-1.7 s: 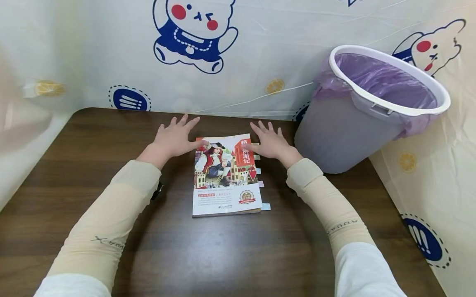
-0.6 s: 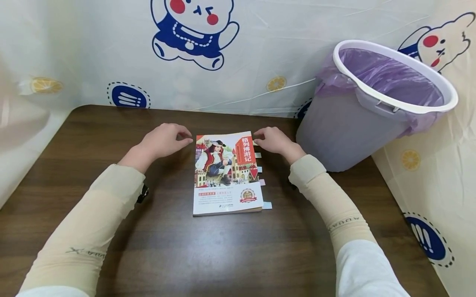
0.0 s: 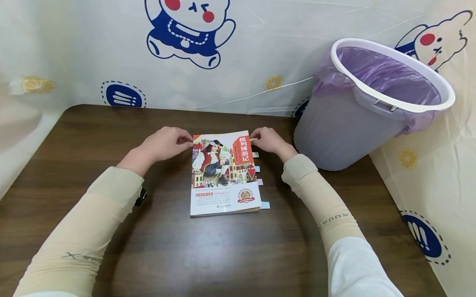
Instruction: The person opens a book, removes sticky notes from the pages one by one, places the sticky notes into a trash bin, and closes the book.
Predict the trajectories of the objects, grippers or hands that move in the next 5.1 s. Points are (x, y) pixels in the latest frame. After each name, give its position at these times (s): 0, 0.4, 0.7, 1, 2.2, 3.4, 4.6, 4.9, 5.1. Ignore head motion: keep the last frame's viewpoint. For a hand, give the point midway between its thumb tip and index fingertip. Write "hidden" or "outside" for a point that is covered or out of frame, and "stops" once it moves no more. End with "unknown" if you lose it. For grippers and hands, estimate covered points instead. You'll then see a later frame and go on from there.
illustrated paperback book: (224, 173) (224, 173) (224, 172) (225, 171) (224, 171) (224, 171) (210, 169) (201, 170) (200, 170)
narrow yellow sticky tab: (253, 139) (253, 138) (252, 135) (252, 132) (248, 120) (248, 124) (247, 139) stops
left hand: (185, 144) (187, 143) (191, 142) (197, 142) (243, 158) (239, 161) (172, 152) (155, 159) (150, 165)
right hand: (244, 140) (244, 139) (243, 136) (242, 133) (236, 123) (237, 127) (239, 139) (237, 146) (236, 147)

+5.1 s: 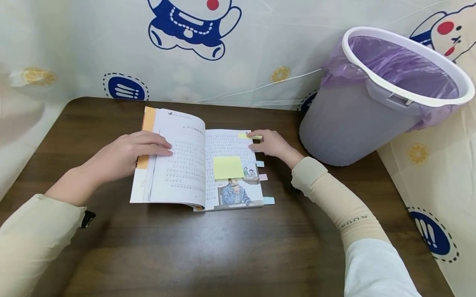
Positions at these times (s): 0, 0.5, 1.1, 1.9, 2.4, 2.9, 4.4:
left hand: (153, 160) (142, 164) (151, 171) (181, 169) (190, 166) (199, 176) (204, 171)
right hand: (241, 141) (241, 145) (238, 149) (235, 158) (235, 166) (229, 174) (234, 174)

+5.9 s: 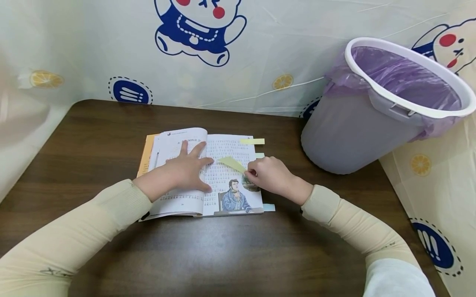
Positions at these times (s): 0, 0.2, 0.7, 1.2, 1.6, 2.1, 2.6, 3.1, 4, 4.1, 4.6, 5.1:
square yellow sticky note: (232, 163) (232, 163) (233, 162) (238, 159) (244, 154) (247, 152) (253, 141) (264, 125) (342, 64) (360, 57) (427, 39) (440, 52)
right hand: (241, 176) (241, 176) (242, 174) (246, 171) (250, 165) (254, 161) (261, 151) (275, 136) (347, 87) (362, 82) (437, 58) (446, 70)

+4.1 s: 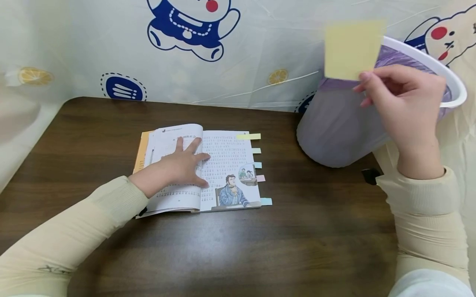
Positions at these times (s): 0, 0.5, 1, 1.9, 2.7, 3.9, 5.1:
square yellow sticky note: (353, 50) (419, 31) (432, 45) hidden hidden hidden hidden
right hand: (355, 75) (428, 50) (437, 63) (414, 75) (395, 46) (263, 98) (245, 135)

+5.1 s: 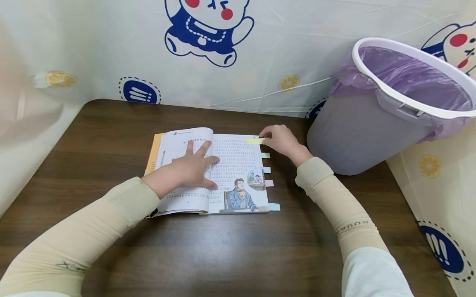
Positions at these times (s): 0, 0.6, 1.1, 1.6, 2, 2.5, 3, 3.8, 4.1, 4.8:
narrow yellow sticky tab: (257, 141) (256, 141) (255, 142) (257, 141) (260, 142) (265, 140) (273, 136) (288, 121) (300, 112) (347, 81)
right hand: (255, 139) (254, 142) (254, 142) (255, 144) (258, 144) (265, 141) (275, 136) (293, 120) (306, 109) (361, 77)

